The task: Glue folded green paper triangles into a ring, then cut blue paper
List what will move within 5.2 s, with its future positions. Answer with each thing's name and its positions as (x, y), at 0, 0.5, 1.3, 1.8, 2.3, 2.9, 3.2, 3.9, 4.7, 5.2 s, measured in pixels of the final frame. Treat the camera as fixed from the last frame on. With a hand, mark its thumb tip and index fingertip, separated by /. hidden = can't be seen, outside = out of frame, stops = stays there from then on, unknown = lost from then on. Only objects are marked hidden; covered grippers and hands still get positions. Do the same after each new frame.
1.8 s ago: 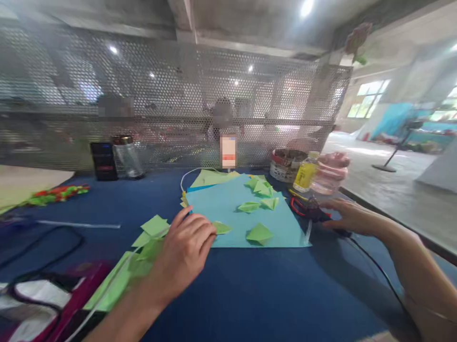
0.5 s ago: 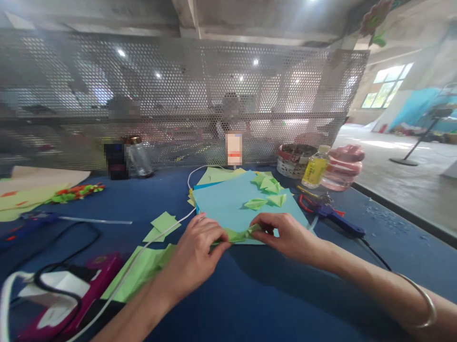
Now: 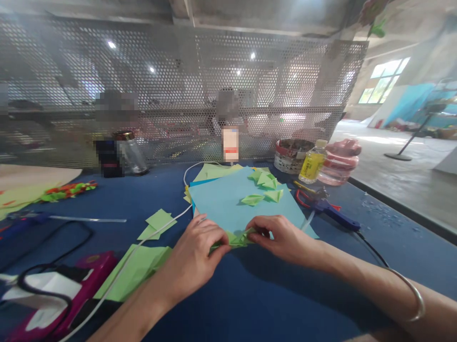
chain of folded green paper triangles: (231, 239) (232, 242) (232, 245) (233, 245) (234, 244) (235, 246) (237, 254) stops
folded green paper triangle: (245, 237) (244, 241) (241, 246) (239, 246) (241, 243) (244, 247) hidden hidden hidden (245, 251)
left hand: (228, 242)/(226, 251) (228, 244)/(227, 253) (226, 243)/(228, 254) (226, 244)/(227, 254) (226, 242)/(228, 256) (228, 246)/(238, 243) (231, 251)/(238, 258) (231, 252)/(234, 264) stops
right hand: (252, 235)/(248, 239) (252, 241)/(245, 245) (250, 245)/(248, 249) (249, 247)/(250, 252) (247, 248)/(240, 239) (250, 250)/(245, 252) (249, 254)/(248, 259) (247, 255)/(250, 262) (245, 255)/(249, 262) (243, 256)/(239, 251)

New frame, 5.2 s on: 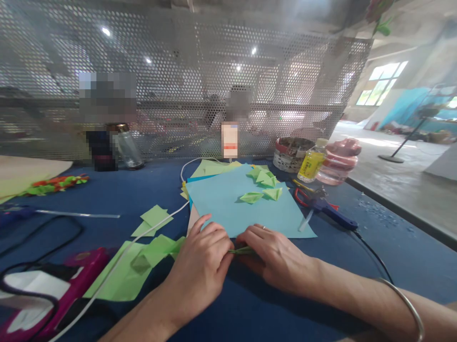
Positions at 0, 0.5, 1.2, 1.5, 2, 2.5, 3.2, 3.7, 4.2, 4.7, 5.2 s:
chain of folded green paper triangles: (236, 250) (232, 250) (233, 251) (229, 237) (228, 235) (230, 236) (235, 240) stops
folded green paper triangle: (244, 250) (245, 249) (244, 251) (240, 237) (240, 234) (241, 237) (245, 242) (244, 239) stops
left hand: (229, 248)/(230, 261) (230, 253)/(237, 251) (230, 248)/(230, 258) (222, 237)/(226, 243) (221, 237)/(222, 240) (224, 239)/(229, 237) (224, 238)/(230, 244) (220, 239)/(231, 242) stops
right hand: (241, 254)/(238, 250) (246, 253)/(245, 256) (242, 253)/(245, 259) (242, 256)/(236, 228) (255, 227)/(249, 230) (255, 231)/(255, 236) (256, 227)/(262, 233) (260, 221)/(256, 228) (263, 220)/(254, 223) (258, 223)/(254, 226) (261, 221)/(252, 217)

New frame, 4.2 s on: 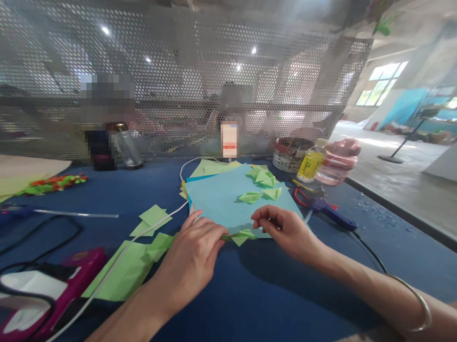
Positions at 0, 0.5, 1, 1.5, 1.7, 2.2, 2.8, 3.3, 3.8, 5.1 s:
blue hot glue gun: (328, 210) (328, 210) (328, 210) (328, 210) (328, 210) (328, 210) (328, 210) (325, 205) (343, 195) (280, 231)
chain of folded green paper triangles: (233, 237) (233, 237) (234, 237) (233, 235) (233, 234) (234, 233) (240, 236) (240, 235) (237, 232) (231, 223)
folded green paper triangle: (242, 237) (242, 237) (242, 237) (241, 235) (241, 234) (242, 233) (245, 236) (244, 235) (241, 232) (234, 222)
left hand: (219, 237)/(229, 241) (220, 237)/(229, 240) (220, 237)/(230, 240) (219, 237)/(231, 236) (220, 238)/(231, 239) (222, 235)/(231, 233) (217, 237)/(237, 240) (215, 235)/(234, 238) (213, 235)/(232, 237) (210, 227)/(227, 225)
right hand: (262, 220)/(253, 223) (257, 223)/(253, 226) (260, 221)/(251, 217) (257, 231)/(253, 234) (255, 237)/(247, 235) (255, 235)/(249, 237) (258, 239)/(251, 229) (329, 211)/(328, 201) (334, 198)/(334, 198) (272, 238)/(282, 241)

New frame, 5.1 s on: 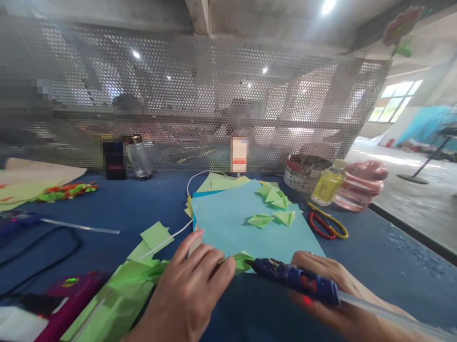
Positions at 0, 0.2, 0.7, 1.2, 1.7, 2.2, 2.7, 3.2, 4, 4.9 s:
blue hot glue gun: (300, 278) (301, 280) (301, 278) (302, 273) (299, 269) (318, 247) (359, 242) (381, 263) stops
chain of folded green paper triangles: (240, 262) (240, 262) (240, 260) (237, 256) (235, 253) (232, 250) (233, 252) stops
folded green paper triangle: (243, 261) (244, 261) (244, 260) (240, 256) (238, 252) (235, 250) (237, 253) stops
folded green paper triangle: (260, 220) (260, 220) (260, 220) (260, 220) (260, 220) (260, 220) (260, 220) (260, 220) (261, 234) (272, 240)
left hand: (215, 266)/(235, 264) (217, 267)/(235, 265) (219, 264)/(234, 264) (212, 259)/(230, 260) (208, 257)/(226, 257) (206, 255)/(226, 255) (204, 258)/(228, 257) (203, 260)/(228, 257) (203, 259)/(222, 261) (209, 259)/(223, 266)
right hand: (291, 288)/(303, 293) (290, 290)/(303, 296) (290, 287)/(305, 295) (296, 283)/(302, 288) (291, 278)/(303, 284) (323, 253)/(322, 248) (363, 245)/(355, 235) (331, 224)/(322, 218) (261, 241)/(263, 250) (270, 248)/(271, 244)

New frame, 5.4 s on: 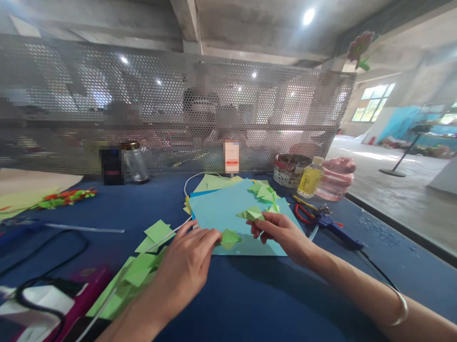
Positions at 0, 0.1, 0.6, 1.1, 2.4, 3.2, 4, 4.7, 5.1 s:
chain of folded green paper triangles: (227, 238) (228, 239) (228, 238) (228, 238) (228, 240) (231, 246) stops
folded green paper triangle: (251, 215) (256, 206) (253, 219) (254, 231) (244, 236) (245, 244) (244, 246) (247, 246) (251, 244)
left hand: (209, 239)/(221, 245) (211, 239)/(221, 244) (210, 239)/(222, 243) (210, 239)/(222, 244) (216, 242)/(221, 248) (220, 247)/(221, 256) (219, 246)/(220, 257) (220, 246)/(222, 255) (221, 249)/(227, 245)
right hand: (253, 221)/(253, 231) (257, 216)/(253, 218) (252, 222)/(256, 224) (260, 232)/(256, 228) (250, 232)/(246, 233) (247, 243)/(245, 244) (247, 246)/(245, 250) (247, 249)/(246, 250) (250, 248)/(247, 246)

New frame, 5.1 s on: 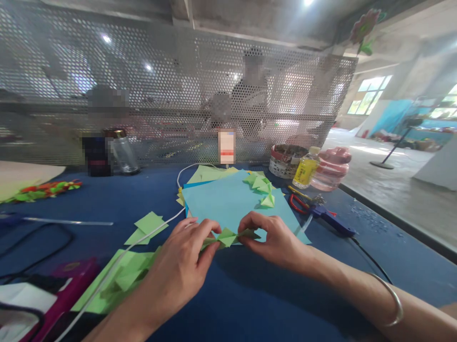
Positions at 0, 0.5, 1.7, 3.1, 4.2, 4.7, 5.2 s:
chain of folded green paper triangles: (226, 237) (223, 246) (228, 252) (226, 246) (227, 238) stops
folded green paper triangle: (246, 234) (242, 244) (238, 250) (232, 245) (232, 238) stops
left hand: (215, 239)/(221, 236) (227, 250)/(227, 252) (220, 252)/(222, 262) (214, 245)/(215, 254) (211, 239)/(219, 244) stops
right hand: (245, 238)/(242, 236) (243, 250)/(235, 244) (231, 265)/(225, 242) (240, 242)/(230, 223) (250, 220)/(241, 217) (253, 216)/(244, 210) (253, 242)/(245, 239)

